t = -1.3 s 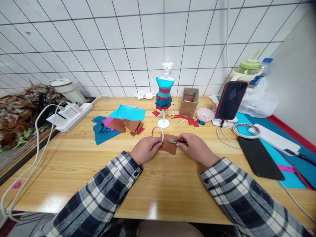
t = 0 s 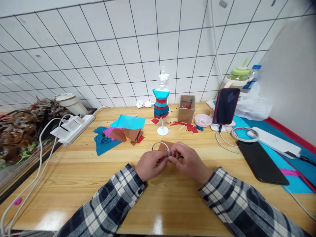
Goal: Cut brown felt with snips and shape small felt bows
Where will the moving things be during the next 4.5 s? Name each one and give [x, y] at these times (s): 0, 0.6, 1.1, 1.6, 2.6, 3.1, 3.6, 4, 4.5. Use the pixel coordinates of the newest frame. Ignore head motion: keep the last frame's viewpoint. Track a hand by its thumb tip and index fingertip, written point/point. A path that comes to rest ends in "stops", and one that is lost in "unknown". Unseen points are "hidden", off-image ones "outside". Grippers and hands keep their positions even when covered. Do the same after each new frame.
thin white tape roll: [160, 149] [157, 148] [158, 151] [133, 131] [132, 141] stops
short white tape strip: hidden hidden [172, 148] [183, 145] [170, 156] [161, 141] [169, 144] stops
left hand: [166, 159]/[169, 160] [165, 155]/[168, 155] [162, 153]/[164, 153] [137, 135]/[140, 136] [168, 161]/[170, 163] [159, 146]/[167, 147] [160, 146]/[177, 141] [173, 159]/[178, 145] [173, 155]/[176, 144]
right hand: [171, 158]/[173, 157] [170, 156]/[169, 154] [180, 145]/[181, 146] [185, 145]/[185, 148] [174, 154]/[176, 155] [178, 148]/[176, 137] [175, 151]/[171, 149] [176, 151]/[174, 152] [177, 152]/[174, 153]

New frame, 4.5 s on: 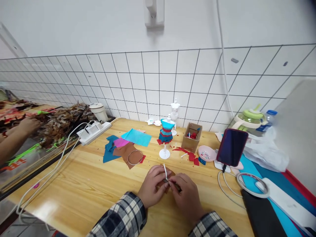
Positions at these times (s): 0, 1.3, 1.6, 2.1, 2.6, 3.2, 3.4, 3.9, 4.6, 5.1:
short white tape strip: [165, 172] [165, 166] [169, 173] [160, 165] [159, 167] [162, 167] [162, 167] [162, 170] [163, 167] [163, 172]
left hand: [168, 184]/[174, 173] [161, 168]/[164, 160] [164, 176]/[167, 174] [160, 174]/[163, 174] [161, 173]/[163, 174] [159, 172]/[160, 174] [160, 172]/[162, 173] [163, 175]/[164, 176] [160, 172]/[163, 174] [162, 175]/[163, 178]
right hand: [172, 182]/[170, 183] [170, 169]/[170, 170] [176, 170]/[176, 171] [164, 173]/[162, 174] [164, 174]/[160, 173] [164, 179]/[160, 172] [164, 177]/[160, 172] [166, 175]/[164, 174] [165, 177]/[161, 173] [166, 176]/[164, 176]

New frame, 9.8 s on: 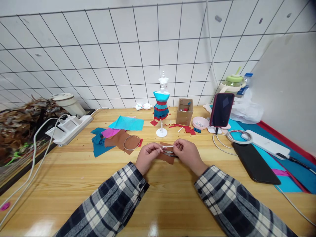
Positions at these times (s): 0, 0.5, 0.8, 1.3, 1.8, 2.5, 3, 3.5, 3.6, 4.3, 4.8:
short white tape strip: [168, 146] [171, 148] [176, 144] [181, 134] [187, 104] hidden hidden hidden hidden hidden hidden
left hand: [163, 150]/[163, 153] [165, 154]/[165, 158] [161, 155]/[161, 157] [155, 145]/[155, 146] [153, 141]/[155, 145] [154, 140]/[154, 143] [162, 144]/[162, 148] [162, 146]/[165, 149] [162, 146]/[165, 149] [159, 144]/[160, 149] [165, 148]/[165, 155]
right hand: [175, 147]/[175, 148] [179, 147]/[179, 147] [183, 144]/[183, 145] [186, 137]/[185, 138] [195, 106]/[196, 108] [177, 136]/[175, 133] [164, 151]/[161, 147] [168, 146]/[166, 147] [167, 147]/[166, 147] [166, 154]/[168, 155] [178, 151]/[174, 141]

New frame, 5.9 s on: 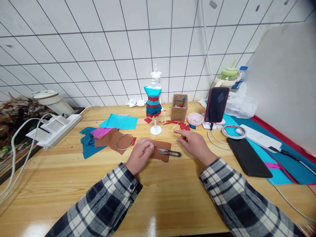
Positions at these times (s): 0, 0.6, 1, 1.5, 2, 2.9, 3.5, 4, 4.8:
black thread snips: [170, 153] [170, 153] [170, 153] [171, 153] [177, 140] [175, 143] stops
left hand: [156, 147]/[157, 151] [180, 153]/[180, 151] [175, 150]/[175, 152] [161, 153]/[161, 152] [153, 159]/[154, 157] [156, 159]/[159, 160] stops
right hand: [178, 139]/[174, 133] [179, 140]/[176, 139] [180, 142]/[181, 142] [175, 153]/[177, 153] [181, 139]/[183, 141] [163, 158]/[163, 160] [163, 157]/[165, 160] stops

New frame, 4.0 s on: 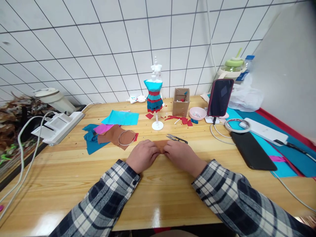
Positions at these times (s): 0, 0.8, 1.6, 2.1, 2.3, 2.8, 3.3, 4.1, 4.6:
left hand: [159, 153]/[159, 154] [159, 152]/[159, 154] [159, 152]/[161, 152] [160, 152]/[162, 152] [160, 152]/[160, 153] [161, 154]/[163, 148] [161, 152]/[162, 152] [157, 150]/[159, 151] [155, 145]/[156, 146]
right hand: [166, 152]/[167, 154] [166, 151]/[168, 153] [167, 151]/[168, 153] [168, 150]/[169, 153] [168, 150]/[170, 153] [168, 151]/[168, 153] [166, 151]/[167, 152] [179, 135]/[179, 137] [174, 136]/[173, 139]

